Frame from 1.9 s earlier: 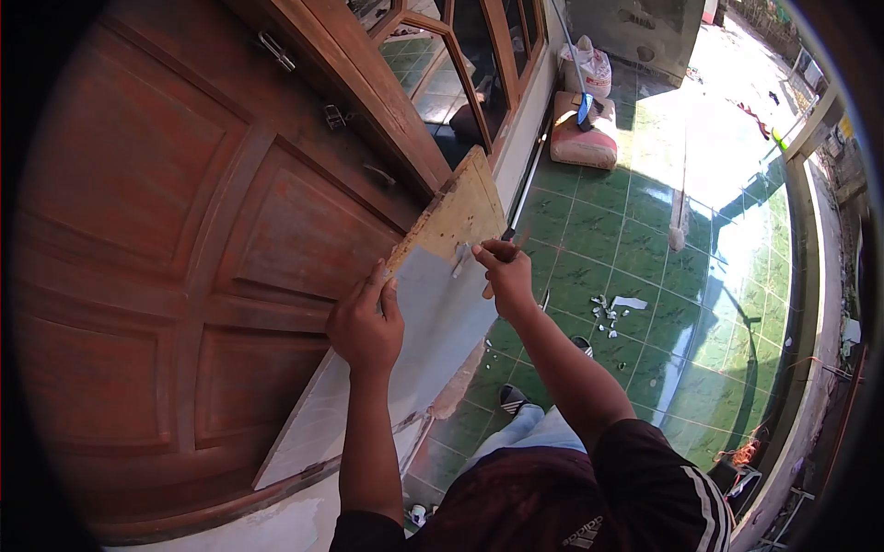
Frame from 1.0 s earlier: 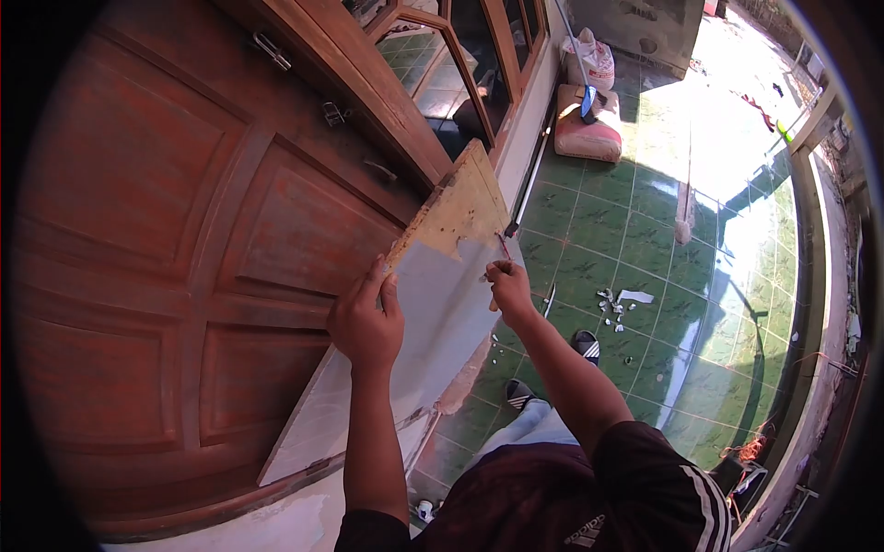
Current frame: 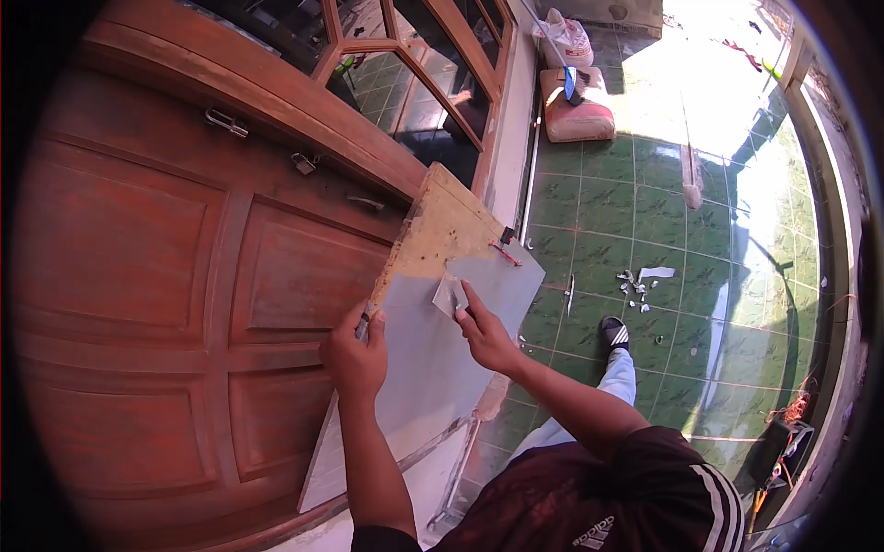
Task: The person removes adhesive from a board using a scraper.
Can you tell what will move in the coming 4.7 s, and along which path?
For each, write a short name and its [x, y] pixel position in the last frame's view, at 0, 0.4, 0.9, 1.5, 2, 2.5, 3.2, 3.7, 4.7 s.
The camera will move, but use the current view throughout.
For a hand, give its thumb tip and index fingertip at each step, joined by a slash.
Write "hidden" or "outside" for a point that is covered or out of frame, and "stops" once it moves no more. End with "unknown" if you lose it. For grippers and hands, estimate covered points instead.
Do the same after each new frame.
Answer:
metal scraper with wooden handle: [454, 302] [481, 276] [467, 232] [459, 227] [458, 225] [460, 228] [459, 228] [492, 229] [471, 258]
wooden board with gray covering: [412, 334] [417, 335] [412, 338] [403, 342] [401, 341] [402, 346] [405, 342] [410, 342] [390, 347]
left hand: [380, 312]/[366, 300] [380, 312]/[366, 301] [390, 312]/[366, 304] [393, 294]/[366, 308] stops
right hand: [460, 311]/[466, 283] [488, 283]/[486, 281] [462, 246]/[469, 231] [458, 239]/[464, 224] [457, 239]/[464, 225] [462, 237]/[466, 225] [461, 238]/[468, 226] [497, 251]/[494, 240] [438, 262]/[446, 259]

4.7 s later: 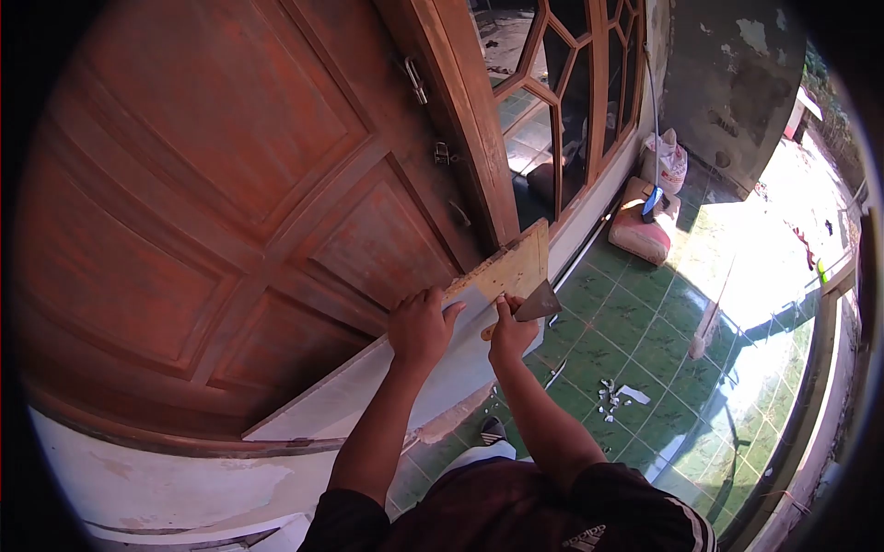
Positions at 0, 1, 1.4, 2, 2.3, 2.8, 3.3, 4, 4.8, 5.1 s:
metal scraper with wooden handle: [528, 309] [523, 309] [529, 338] [529, 359] [552, 364] [504, 376] [407, 345] [421, 342] stops
wooden board with gray covering: [425, 342] [430, 343] [435, 341] [435, 341] [435, 341] [435, 341] [435, 341] [443, 336] stops
left hand: [461, 306]/[438, 301] [458, 305]/[437, 301] [463, 330]/[461, 319] [498, 361]/[499, 354] [511, 362]/[513, 350] [508, 369]/[518, 366] [420, 336]/[418, 331] [432, 333]/[432, 330] stops
right hand: [502, 297]/[507, 298] [503, 304]/[504, 303] [514, 335]/[509, 340] [511, 360]/[510, 351] [535, 364]/[542, 352] [510, 386]/[504, 372] [503, 300]/[508, 297] [504, 295]/[500, 302] [505, 319]/[499, 322] [503, 300]/[497, 305]

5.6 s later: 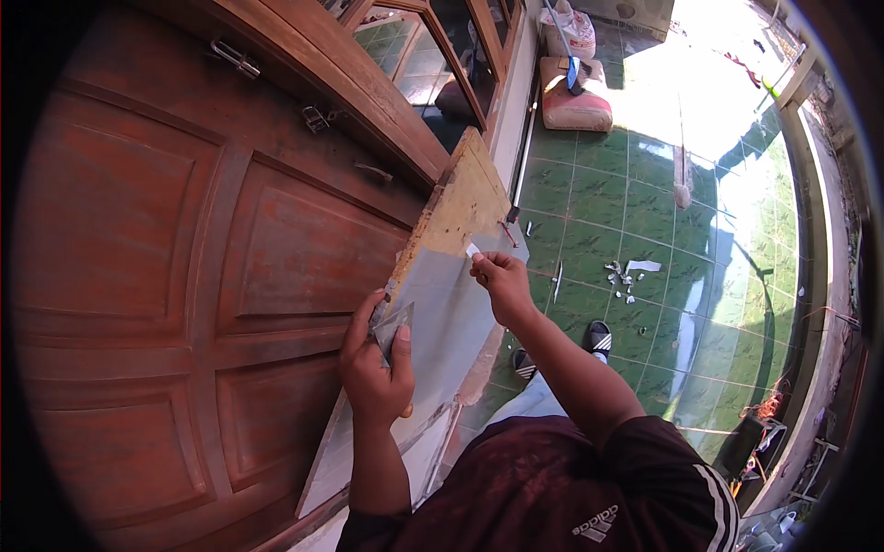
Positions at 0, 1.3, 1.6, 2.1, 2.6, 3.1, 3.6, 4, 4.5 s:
tapered white adhesive strip: [472, 251] [492, 281] [574, 312] hidden hidden hidden hidden hidden hidden
right hand: [474, 254]/[472, 262] [509, 298]/[508, 305] [568, 314]/[570, 321] [590, 265]/[582, 250] [475, 239]/[478, 230] [476, 237]/[476, 232] [483, 240]/[483, 239] [472, 236]/[473, 241] [487, 255]/[484, 263]

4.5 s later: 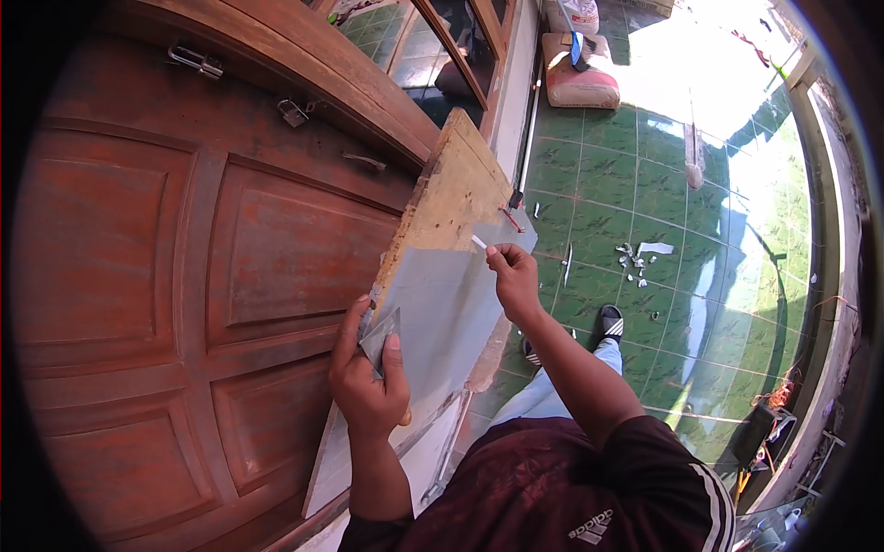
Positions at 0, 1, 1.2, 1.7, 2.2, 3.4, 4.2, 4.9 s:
right hand: [488, 246]/[486, 255] [560, 262]/[558, 240] [494, 234]/[493, 224] [472, 226]/[471, 226] [471, 225]/[469, 225] [472, 231]/[476, 224] [495, 254]/[499, 258] [589, 263]/[589, 257]

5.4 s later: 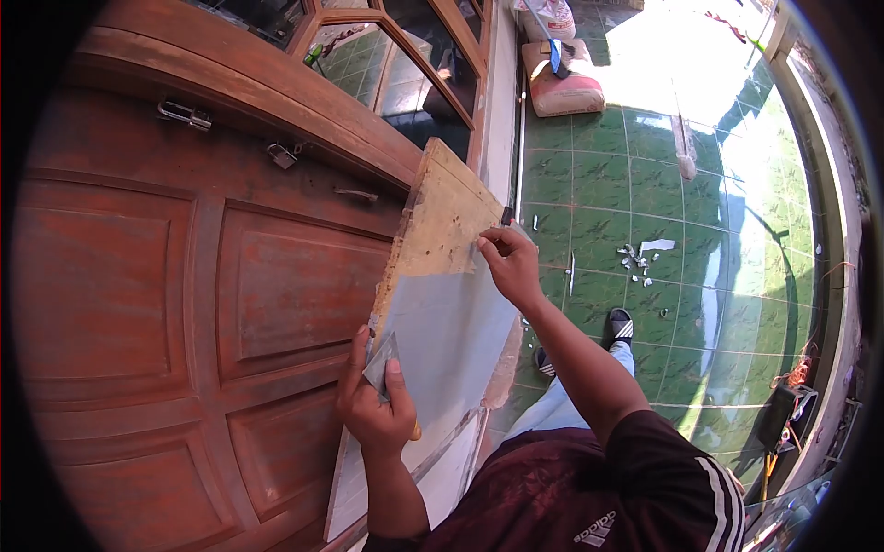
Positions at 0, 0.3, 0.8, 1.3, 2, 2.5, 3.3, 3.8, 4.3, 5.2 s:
wooden board with gray covering: [430, 335] [428, 333] [428, 327] [429, 331] [428, 337] [431, 339] [436, 343] [438, 342] [415, 341] [447, 329]
long white adhesive strip: hidden hidden hidden hidden hidden [474, 250] [494, 259] [497, 257] [500, 255] [523, 260]
right hand: [483, 245]/[480, 246] [469, 245]/[471, 246] [467, 245]/[467, 246] [469, 245]/[468, 247] [469, 247]/[471, 244] [475, 251]/[482, 250] [510, 274]/[517, 274] [486, 246]/[487, 250] [505, 261]/[507, 268] [543, 270]/[545, 276]

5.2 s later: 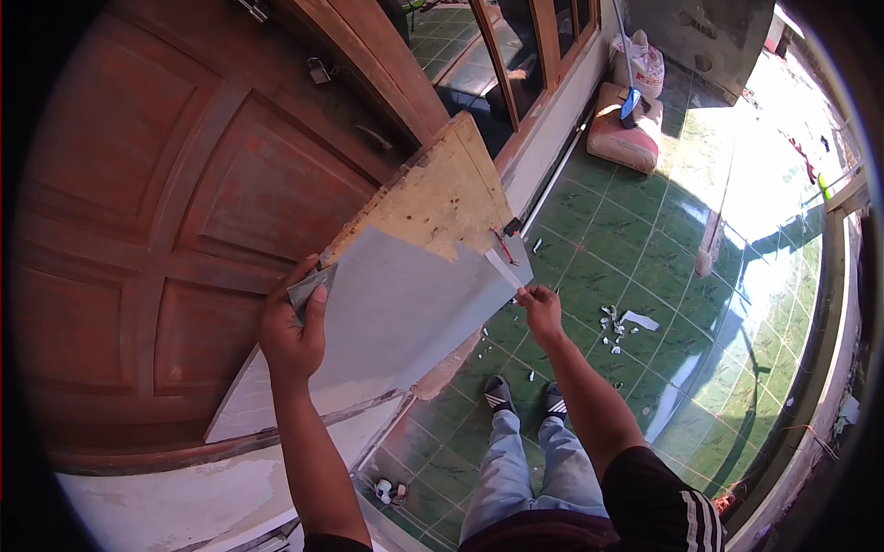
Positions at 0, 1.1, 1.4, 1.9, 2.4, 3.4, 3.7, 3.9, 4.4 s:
wooden board with gray covering: [389, 293] [388, 282] [387, 275] [375, 267] [382, 263] stops
long white adhesive strip: [504, 270] [629, 320] hidden hidden hidden hidden hidden hidden hidden
right hand: [518, 288]/[518, 295] [635, 321]/[636, 327] [468, 262]/[471, 250] [452, 241]/[451, 235] [452, 241]/[450, 235] [454, 244]/[454, 237] [457, 241]/[453, 237] [461, 246]/[457, 239] [449, 244]/[456, 235]

